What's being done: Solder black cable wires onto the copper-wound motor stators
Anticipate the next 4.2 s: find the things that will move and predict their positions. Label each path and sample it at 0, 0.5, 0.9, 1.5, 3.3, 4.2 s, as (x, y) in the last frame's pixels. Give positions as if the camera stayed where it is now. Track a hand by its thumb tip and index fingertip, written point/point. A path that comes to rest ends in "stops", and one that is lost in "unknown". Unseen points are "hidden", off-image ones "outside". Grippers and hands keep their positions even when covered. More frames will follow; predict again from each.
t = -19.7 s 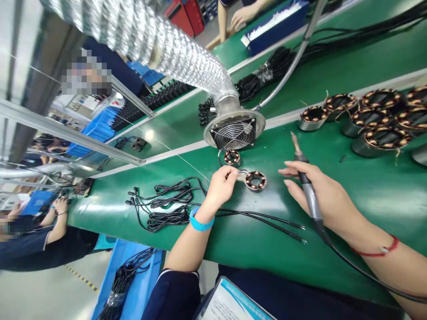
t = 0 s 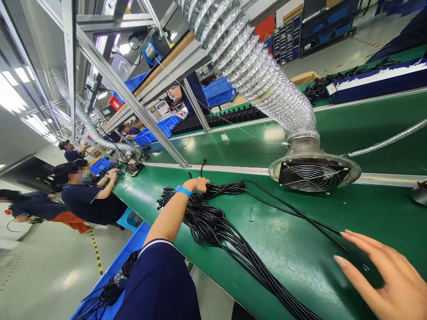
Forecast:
thin solder wire: hidden hidden hidden (239, 181) (259, 193) (238, 182)
left hand: (211, 192)/(210, 187) (201, 192)/(200, 187) (247, 163)/(256, 153) (306, 239)/(283, 245) (320, 257)/(329, 266) (313, 224)/(319, 230)
right hand: (339, 257)/(338, 238) (304, 224)/(311, 233) (299, 240)/(299, 244) (336, 271)/(315, 247) unknown

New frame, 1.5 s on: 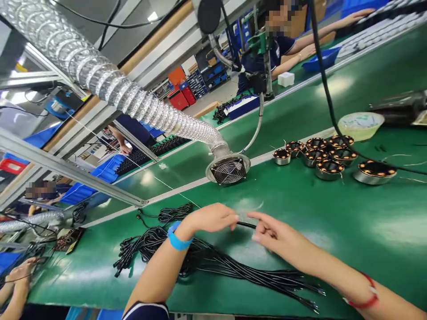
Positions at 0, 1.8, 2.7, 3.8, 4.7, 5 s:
soldering iron: hidden outside (318, 205) (275, 207) (274, 209) (272, 209)
copper-wound motor stator: (375, 172) (375, 172) (375, 172) (267, 211) (265, 213) (263, 212)
thin solder wire: (183, 197) (207, 199) (189, 198) (192, 199) (188, 202) (189, 200)
left hand: (238, 218)/(230, 232) (256, 226)/(264, 228) (244, 204)/(248, 206) (248, 196)/(248, 200) (248, 200)/(245, 206) (253, 202)/(252, 209)
right hand: (253, 230)/(245, 221) (414, 178)/(422, 169) (290, 212)/(299, 204) (263, 215)/(258, 200) (263, 217)/(255, 202) (263, 218)/(255, 202)

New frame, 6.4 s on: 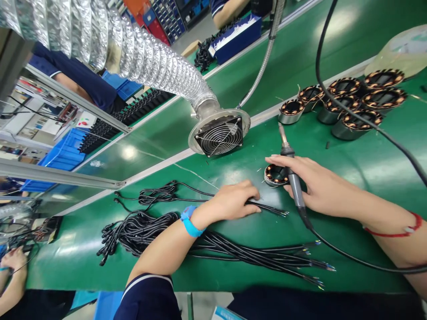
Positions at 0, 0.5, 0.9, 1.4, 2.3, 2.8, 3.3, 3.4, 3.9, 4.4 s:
soldering iron: (294, 176) (307, 180) (303, 182) (295, 185) (319, 197) (318, 199) (316, 200) (318, 199) (309, 179) (294, 178)
thin solder wire: (193, 173) (183, 180) (186, 184) (184, 197) (190, 183) (193, 184) (195, 184) (195, 184) (194, 185) (191, 185)
left hand: (261, 207)/(257, 202) (259, 190)/(249, 195) (257, 178)/(254, 196) (271, 192)/(264, 206) (257, 173)/(252, 178) stops
right hand: (284, 180)/(266, 160) (275, 180)/(273, 155) (266, 179)/(270, 158) (263, 189)/(268, 168) (301, 193)/(298, 191) unknown

